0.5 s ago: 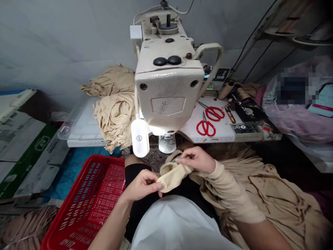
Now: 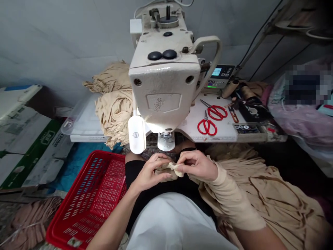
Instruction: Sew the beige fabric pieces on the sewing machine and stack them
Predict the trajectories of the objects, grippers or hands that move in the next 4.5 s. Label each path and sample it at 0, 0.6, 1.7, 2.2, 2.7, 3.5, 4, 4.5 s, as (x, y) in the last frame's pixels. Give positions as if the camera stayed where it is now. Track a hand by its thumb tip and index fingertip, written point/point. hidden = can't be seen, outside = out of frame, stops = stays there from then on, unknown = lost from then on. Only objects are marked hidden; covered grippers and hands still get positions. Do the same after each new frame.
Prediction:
beige fabric piece: (171, 170) (171, 172) (166, 162) (167, 160) (171, 153) (167, 160) (169, 153) (165, 153)
left hand: (171, 176)/(173, 164) (168, 167)/(164, 171) (156, 150)/(159, 154) (159, 143)/(155, 146) (162, 136)/(158, 138) (158, 147)/(156, 147) (164, 135)/(154, 141) (153, 146)/(151, 148)
right hand: (176, 169)/(177, 169) (174, 169)/(176, 170) (173, 152)/(172, 156) (176, 143)/(178, 149) (180, 137)/(181, 141) (177, 145)/(178, 150) (181, 135)/(182, 139) (183, 141)/(183, 141)

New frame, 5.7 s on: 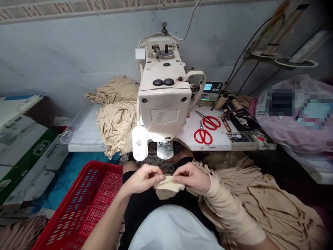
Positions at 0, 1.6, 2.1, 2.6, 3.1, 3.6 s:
beige fabric piece: (168, 186) (173, 159) (159, 162) (161, 178) (203, 177) (199, 180)
left hand: (165, 176)/(163, 183) (164, 143)/(154, 149) (149, 152)/(144, 153) (195, 208)/(199, 207) (199, 218)/(205, 195) (179, 182)/(180, 175)
right hand: (172, 180)/(171, 183) (180, 143)/(179, 147) (179, 147)/(177, 146) (167, 168)/(168, 175) (275, 155)/(266, 164) (263, 161)/(260, 171)

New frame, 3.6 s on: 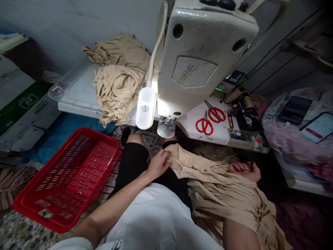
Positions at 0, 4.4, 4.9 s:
beige fabric piece: hidden (107, 81) (117, 82)
left hand: (170, 163)/(172, 157) (127, 104)/(130, 106) (136, 107)/(138, 112)

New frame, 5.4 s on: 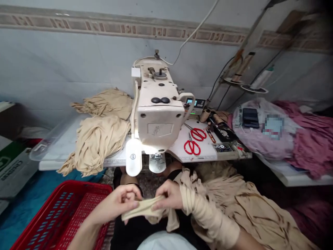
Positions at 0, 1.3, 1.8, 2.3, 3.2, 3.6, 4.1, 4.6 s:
beige fabric piece: (151, 209) (157, 187) (161, 179) (159, 178) (157, 213) (159, 198) (158, 183) (160, 177)
left hand: (140, 203)/(140, 200) (151, 171)/(151, 176) (156, 155)/(148, 161) (147, 160)/(147, 167) (160, 201)/(159, 193) (157, 186)/(154, 191) (150, 175)/(152, 176) (151, 158)/(148, 160)
right hand: (153, 212)/(158, 207) (164, 170)/(166, 176) (169, 157)/(170, 161) (172, 161)/(171, 165) (154, 213)/(167, 214) (166, 187)/(165, 193) (167, 174)/(166, 180) (169, 159)/(169, 163)

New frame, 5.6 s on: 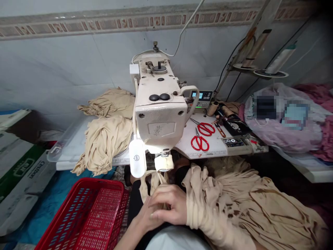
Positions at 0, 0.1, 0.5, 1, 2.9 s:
beige fabric piece: (159, 177) (160, 178) (166, 202) (166, 194) (166, 172)
right hand: (151, 212)/(150, 206) (154, 198)/(152, 198) (174, 194)/(175, 195) (172, 177)/(170, 173) (178, 159)/(178, 160)

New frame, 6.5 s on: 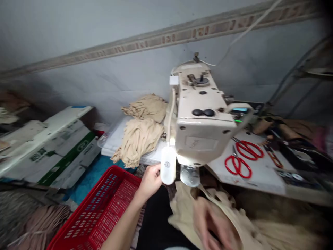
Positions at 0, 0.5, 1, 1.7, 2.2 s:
beige fabric piece: hidden (139, 133) (145, 147) (189, 207) (191, 206)
left hand: (167, 169)/(169, 172) (145, 144)/(145, 142) (165, 189)/(163, 186) (176, 205)/(173, 203) (187, 196)/(186, 194)

